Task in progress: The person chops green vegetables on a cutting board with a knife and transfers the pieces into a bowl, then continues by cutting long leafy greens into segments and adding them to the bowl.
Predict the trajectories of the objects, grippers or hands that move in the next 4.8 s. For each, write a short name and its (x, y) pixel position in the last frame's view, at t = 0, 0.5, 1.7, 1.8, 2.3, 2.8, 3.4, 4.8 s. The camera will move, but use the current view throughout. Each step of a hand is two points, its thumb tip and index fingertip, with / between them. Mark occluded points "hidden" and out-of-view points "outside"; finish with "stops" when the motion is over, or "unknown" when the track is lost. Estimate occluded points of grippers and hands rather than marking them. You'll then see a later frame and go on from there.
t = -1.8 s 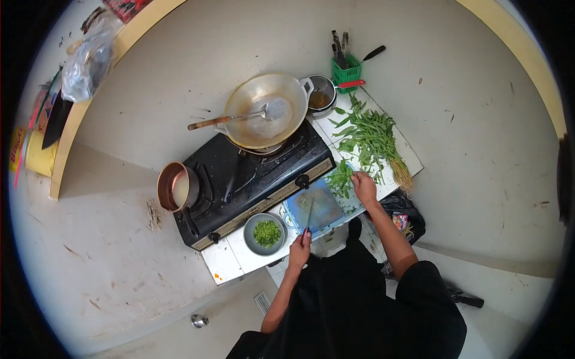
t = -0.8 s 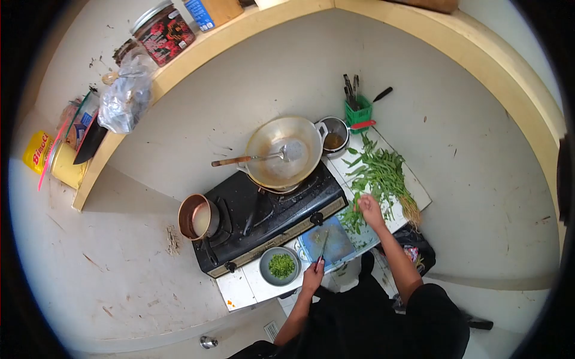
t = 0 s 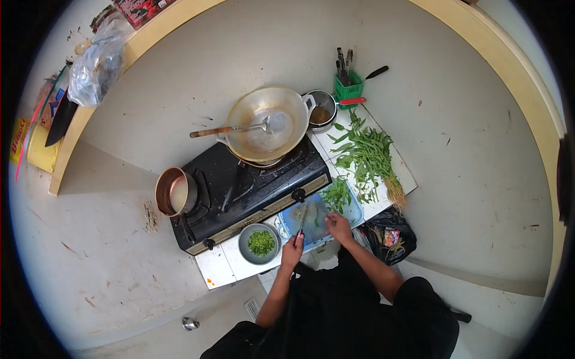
kitchen knife: (302, 223) (300, 225) (294, 233) (296, 233) (304, 230) (304, 232) (303, 231) (307, 235)
left hand: (302, 234)/(299, 238) (301, 237)/(299, 243) (295, 246)/(295, 253) (297, 246)/(296, 252) (303, 243)/(301, 251) stops
right hand: (325, 218)/(327, 215) (341, 189)/(347, 184) (321, 216)/(322, 211) (321, 216)/(322, 210) (324, 217)/(326, 215) (321, 219)/(324, 219) (341, 205)/(343, 199) (321, 221)/(321, 220)

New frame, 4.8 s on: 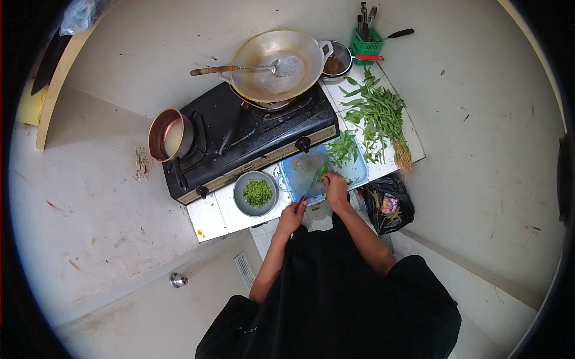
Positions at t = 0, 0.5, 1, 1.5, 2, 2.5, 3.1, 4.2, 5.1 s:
kitchen knife: (308, 188) (297, 185) (297, 188) (296, 188) (299, 187) (300, 186) (301, 185) (310, 186) (298, 185)

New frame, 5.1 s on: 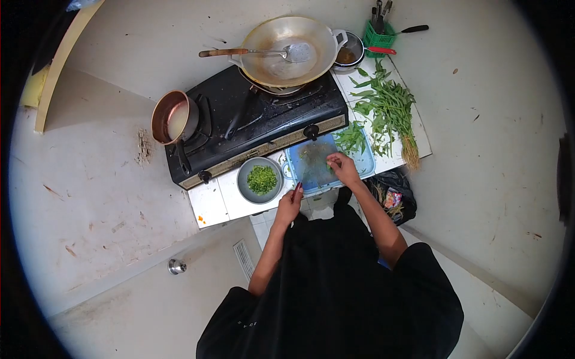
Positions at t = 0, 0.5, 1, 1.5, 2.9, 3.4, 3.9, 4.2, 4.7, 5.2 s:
small bunch of green stems and leaves: (329, 166) (322, 163) (322, 160) (317, 158) (317, 159) (318, 158) (318, 158) (319, 158) (318, 158) (312, 159)
right hand: (327, 160)/(327, 155) (323, 159)/(322, 155) (326, 157)/(327, 152) (320, 153)/(319, 149) (322, 164)/(317, 157) (323, 164)/(318, 158) (324, 160)/(322, 157) (324, 159)/(322, 156) (322, 159)/(321, 157) (317, 160)/(315, 158)

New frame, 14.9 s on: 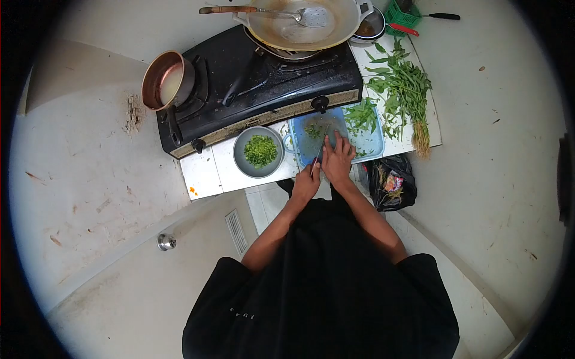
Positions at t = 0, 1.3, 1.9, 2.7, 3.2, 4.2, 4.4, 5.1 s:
kitchen knife: (320, 151) (321, 150) (314, 145) (345, 158) (363, 158) (366, 153) stops
left hand: (318, 162)/(314, 168) (319, 161)/(314, 166) (313, 157)/(309, 166) (359, 128)/(355, 127) (370, 114)/(364, 110) (366, 108)/(360, 109) (372, 113)/(363, 111) (362, 105)/(362, 107)
right hand: (325, 148)/(327, 136) (327, 149)/(328, 137) (338, 132)/(340, 132) (345, 163)/(342, 165) (368, 166)/(366, 163) (373, 162)/(371, 161) stops

